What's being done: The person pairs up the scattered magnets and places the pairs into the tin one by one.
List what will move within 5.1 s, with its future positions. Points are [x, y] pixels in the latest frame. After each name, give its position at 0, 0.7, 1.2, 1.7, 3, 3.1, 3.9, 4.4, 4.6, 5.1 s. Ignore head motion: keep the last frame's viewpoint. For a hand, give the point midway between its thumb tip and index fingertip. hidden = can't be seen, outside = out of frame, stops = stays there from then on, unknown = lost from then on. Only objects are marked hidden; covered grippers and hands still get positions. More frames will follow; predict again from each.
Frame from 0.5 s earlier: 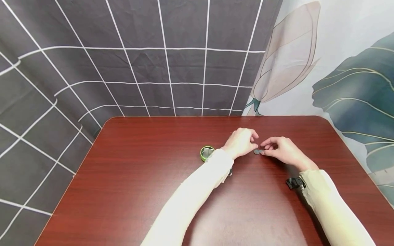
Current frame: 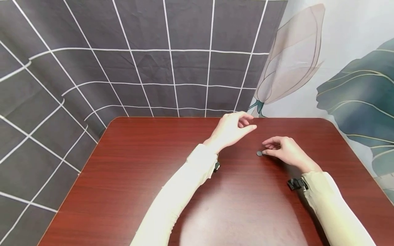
pair of dark round magnets: [260, 153] [260, 154] [258, 153] [259, 155] [258, 156] [257, 156] [257, 155] [255, 154] [254, 152] [251, 150]
left hand: [258, 123] [226, 137] [216, 153] [218, 156] [218, 156] unknown
right hand: [267, 148] [263, 153] [261, 154] [264, 155] [263, 157] [263, 157] [262, 157] [259, 155] [258, 154] [256, 151]

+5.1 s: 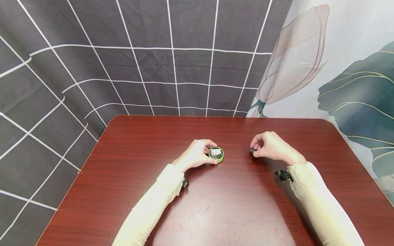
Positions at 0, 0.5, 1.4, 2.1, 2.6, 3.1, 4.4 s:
pair of dark round magnets: [252, 150] [249, 149] [244, 147] [239, 146] [235, 146] [232, 144] [223, 145]
right hand: [257, 151] [254, 150] [248, 147] [243, 147] [239, 147] [236, 146] [227, 146]

